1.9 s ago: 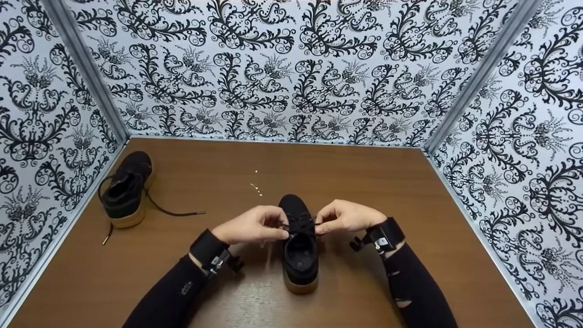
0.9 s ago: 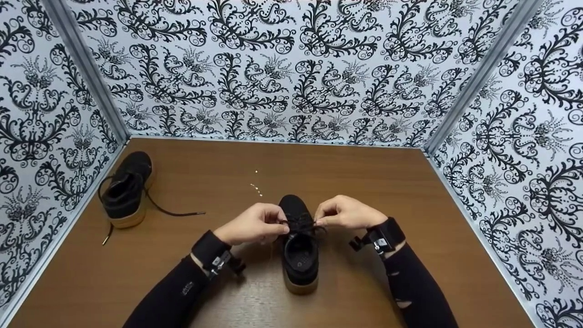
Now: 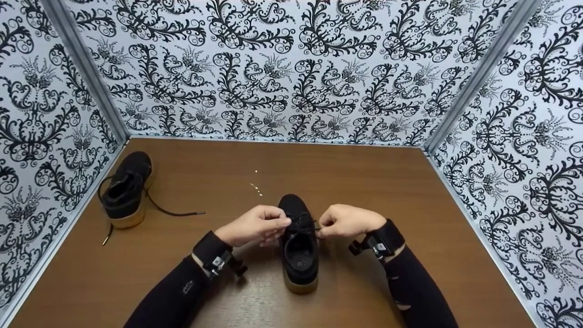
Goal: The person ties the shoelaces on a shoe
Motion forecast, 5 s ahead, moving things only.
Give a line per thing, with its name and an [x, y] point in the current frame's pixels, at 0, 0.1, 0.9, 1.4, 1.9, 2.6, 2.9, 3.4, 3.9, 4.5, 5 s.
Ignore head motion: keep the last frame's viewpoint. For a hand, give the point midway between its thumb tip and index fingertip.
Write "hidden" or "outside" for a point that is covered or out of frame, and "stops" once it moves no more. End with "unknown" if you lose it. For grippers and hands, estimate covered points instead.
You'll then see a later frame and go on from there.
black lace-up shoe with tan sole: [299, 243] [299, 243] [299, 243] [298, 243] [298, 243] [298, 243] [298, 243] [298, 242] [300, 219] [310, 180] [315, 173]
left hand: [285, 231] [284, 231] [277, 232] [276, 231] [276, 232] [281, 235] [291, 246] [297, 246] [296, 218] [304, 179] [304, 172]
right hand: [327, 237] [329, 238] [334, 234] [334, 232] [334, 231] [322, 243] [319, 249] [316, 251] [318, 224] [327, 185] [333, 177]

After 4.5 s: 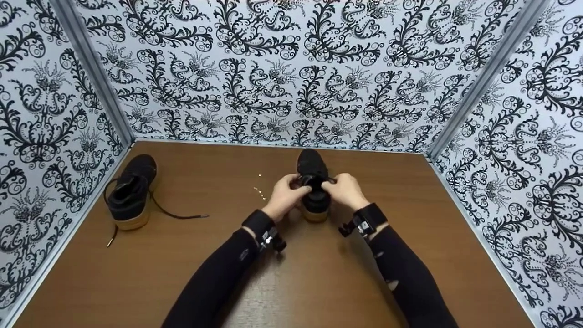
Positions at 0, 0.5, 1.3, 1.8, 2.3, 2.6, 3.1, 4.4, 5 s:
black lace-up shoe with tan sole: [313, 185] [318, 178] stops
left hand: [307, 184] [308, 177] [314, 177] [315, 175] [296, 183] [260, 177] [200, 161] [120, 189] [119, 199]
right hand: [330, 190] [336, 182] [335, 178] [333, 176] [339, 168] [323, 164] [268, 179] [206, 202] [197, 204]

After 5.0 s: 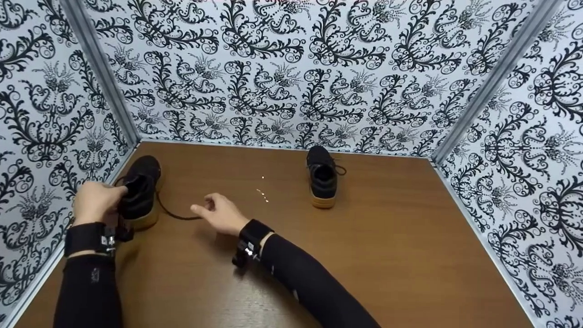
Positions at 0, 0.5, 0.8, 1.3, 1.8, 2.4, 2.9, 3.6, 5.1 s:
black lace-up shoe with tan sole: [141, 192] [177, 188] [199, 191] [225, 201] [247, 203] [272, 218] [281, 227] [289, 240] [289, 247]
left hand: [124, 198] [162, 189] [185, 194] [211, 203] [233, 210] [258, 222] [269, 232] [276, 248] [293, 231]
right hand: [200, 205] [201, 196] [212, 191] [234, 201] [261, 204] [290, 219] [298, 229] [308, 244] [308, 232]

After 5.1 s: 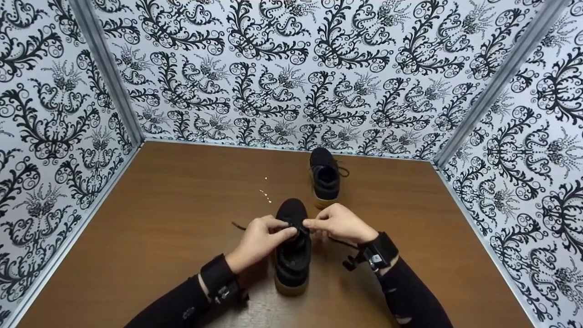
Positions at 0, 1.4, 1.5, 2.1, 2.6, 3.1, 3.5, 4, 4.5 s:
left hand: [296, 231] [294, 227] [294, 227] [296, 232] [294, 219] [295, 217] [300, 219] [309, 226] [315, 230]
right hand: [311, 232] [310, 222] [310, 223] [314, 225] [318, 208] [318, 210] [320, 203] [317, 203] [312, 205]

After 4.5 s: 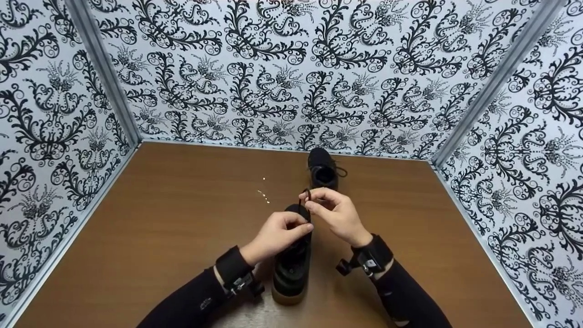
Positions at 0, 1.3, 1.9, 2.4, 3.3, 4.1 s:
left hand: [313, 231] [301, 192] [304, 189] [307, 191] [315, 196] [312, 196]
right hand: [310, 206] [318, 183] [315, 175] stops

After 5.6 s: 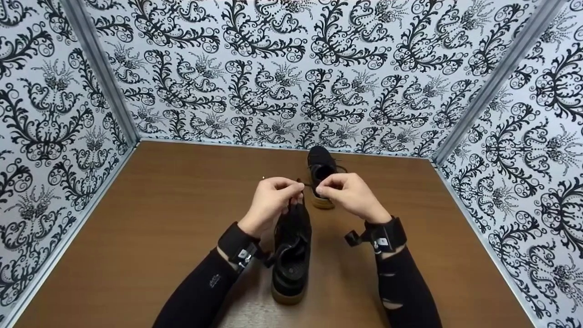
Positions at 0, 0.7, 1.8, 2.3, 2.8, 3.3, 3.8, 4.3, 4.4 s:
left hand: [305, 191] [304, 192] [302, 193] [304, 191] [292, 197] [270, 212] [261, 237] [271, 229] [276, 233]
right hand: [319, 193] [309, 205] [307, 216] [311, 213] [329, 210] [344, 217] [349, 226] [313, 239] [312, 240]

